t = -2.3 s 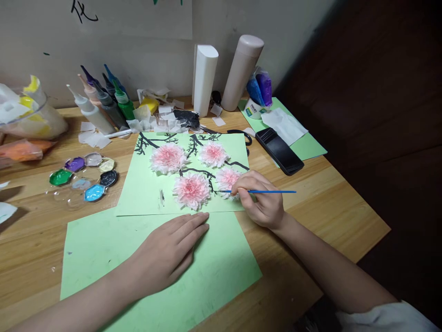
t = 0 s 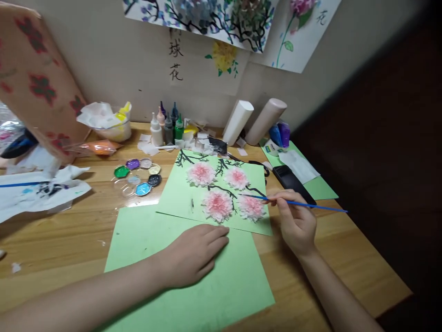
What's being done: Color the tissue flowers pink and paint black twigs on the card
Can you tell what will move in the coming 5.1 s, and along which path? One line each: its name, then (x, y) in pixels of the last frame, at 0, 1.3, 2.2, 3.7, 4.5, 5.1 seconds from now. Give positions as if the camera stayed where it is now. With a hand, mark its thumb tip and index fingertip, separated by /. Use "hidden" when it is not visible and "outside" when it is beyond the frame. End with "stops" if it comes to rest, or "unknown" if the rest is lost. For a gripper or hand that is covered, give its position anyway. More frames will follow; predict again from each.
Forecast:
thin blue paintbrush: (290, 203) (279, 218) (275, 217) (279, 215) (280, 218) (275, 217)
right hand: (278, 200)/(270, 199) (264, 214)/(258, 216) (263, 213)/(256, 212) (265, 211)/(258, 212) (266, 214)/(258, 214) (262, 212)/(254, 211)

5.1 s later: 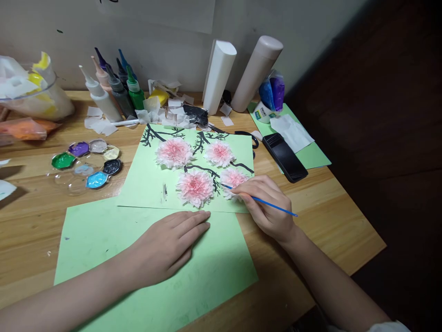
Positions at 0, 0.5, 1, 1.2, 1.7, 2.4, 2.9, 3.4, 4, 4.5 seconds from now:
thin blue paintbrush: (257, 199) (264, 202) (258, 202) (259, 203) (263, 202) (259, 204) (262, 204) (260, 201) (263, 202) (270, 206)
right hand: (242, 195)/(232, 195) (247, 196)/(238, 197) (242, 197)/(235, 199) (243, 197)/(236, 200) (247, 198)/(239, 201) (242, 198)/(236, 202) (246, 198)/(236, 200) (244, 197)/(236, 199) (247, 197)/(238, 199) (250, 199)/(241, 201)

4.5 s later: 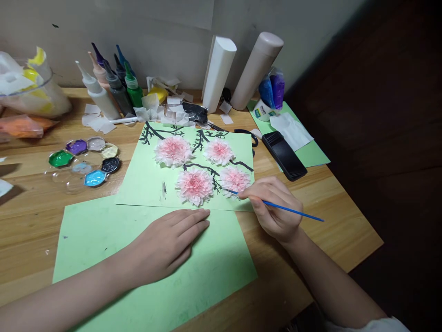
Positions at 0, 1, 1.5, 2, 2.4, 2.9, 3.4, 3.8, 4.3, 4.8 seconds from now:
thin blue paintbrush: (269, 204) (261, 203) (270, 206) (281, 218) (83, 168) (93, 155) (203, 114) (204, 128) (175, 158) (173, 160)
left hand: (189, 242)/(212, 225) (189, 242)/(211, 226) (190, 242)/(211, 226) (192, 251)/(208, 226) (192, 253)/(202, 234) (192, 255)/(202, 233) (189, 254)/(207, 230) (195, 259)/(213, 232) (191, 255)/(207, 228) (191, 254)/(208, 228)
right hand: (250, 197)/(240, 199) (244, 198)/(236, 201) (250, 202)/(239, 204) (264, 206)/(237, 201) (69, 174)/(71, 179) (72, 158)/(85, 166) (177, 127)/(175, 126) (188, 135)/(181, 144) (171, 158)/(168, 167) (169, 162)/(166, 170)

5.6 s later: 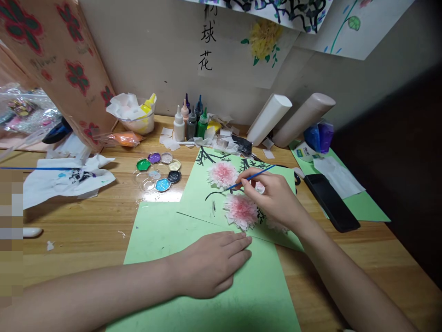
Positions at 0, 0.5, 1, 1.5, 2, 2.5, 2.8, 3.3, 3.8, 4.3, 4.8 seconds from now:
thin blue paintbrush: (247, 180) (252, 176) (255, 177) (241, 198) (237, 195) (241, 192) (237, 195) (238, 196) (238, 196) (253, 195) (244, 190)
right hand: (244, 181)/(239, 188) (249, 178)/(245, 184) (252, 178)/(246, 184) (237, 201)/(225, 202) (237, 198)/(226, 200) (239, 195)/(228, 194) (235, 198)/(222, 197) (236, 198)/(225, 200) (235, 198)/(223, 198) (243, 198)/(231, 197) (242, 192)/(233, 199)

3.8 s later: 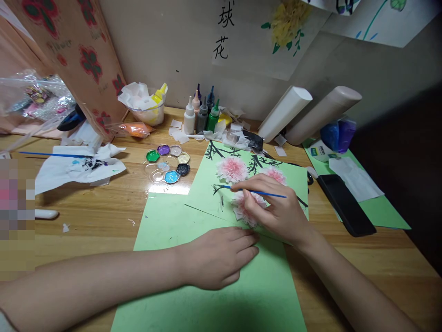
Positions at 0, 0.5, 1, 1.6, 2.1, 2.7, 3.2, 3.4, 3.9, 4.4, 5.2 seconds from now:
thin blue paintbrush: (250, 191) (268, 191) (257, 186) (257, 183) (255, 190) (253, 195) (228, 174) (191, 164) (191, 158) (259, 191) (253, 196)
left hand: (244, 270)/(261, 252) (243, 270)/(262, 252) (243, 270)/(260, 251) (242, 271)/(260, 252) (243, 270)/(260, 252) (244, 271)/(261, 252) (242, 276)/(254, 260) (242, 277)/(252, 261) (240, 276)/(253, 262) (244, 272)/(260, 255) (243, 269)/(262, 255)
right hand: (247, 193)/(234, 192) (255, 193)/(243, 192) (255, 187)/(244, 193) (255, 185)/(244, 189) (250, 193)/(239, 195) (249, 198)/(239, 201) (224, 175)/(209, 173) (185, 166)/(179, 170) (183, 160)/(179, 169) (250, 193)/(240, 193) (247, 197)/(237, 199)

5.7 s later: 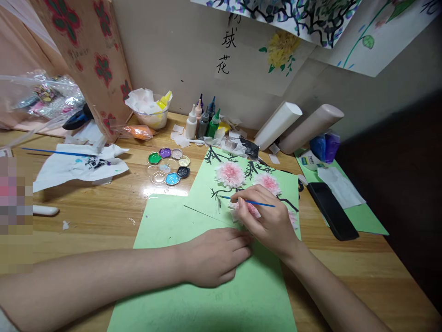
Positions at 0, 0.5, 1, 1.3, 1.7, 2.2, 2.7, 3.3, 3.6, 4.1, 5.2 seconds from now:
thin blue paintbrush: (247, 201) (247, 205) (253, 196) (252, 194) (252, 193) (251, 196) (258, 194) (250, 201) (254, 199) (259, 196) (255, 197)
right hand: (241, 201)/(232, 203) (241, 205)/(233, 209) (248, 197)/(240, 200) (247, 193)/(239, 198) (246, 193)/(239, 197) (244, 196)/(236, 199) (252, 194)/(243, 197) (245, 200)/(238, 205) (249, 198)/(240, 203) (252, 195)/(243, 199) (247, 196)/(238, 197)

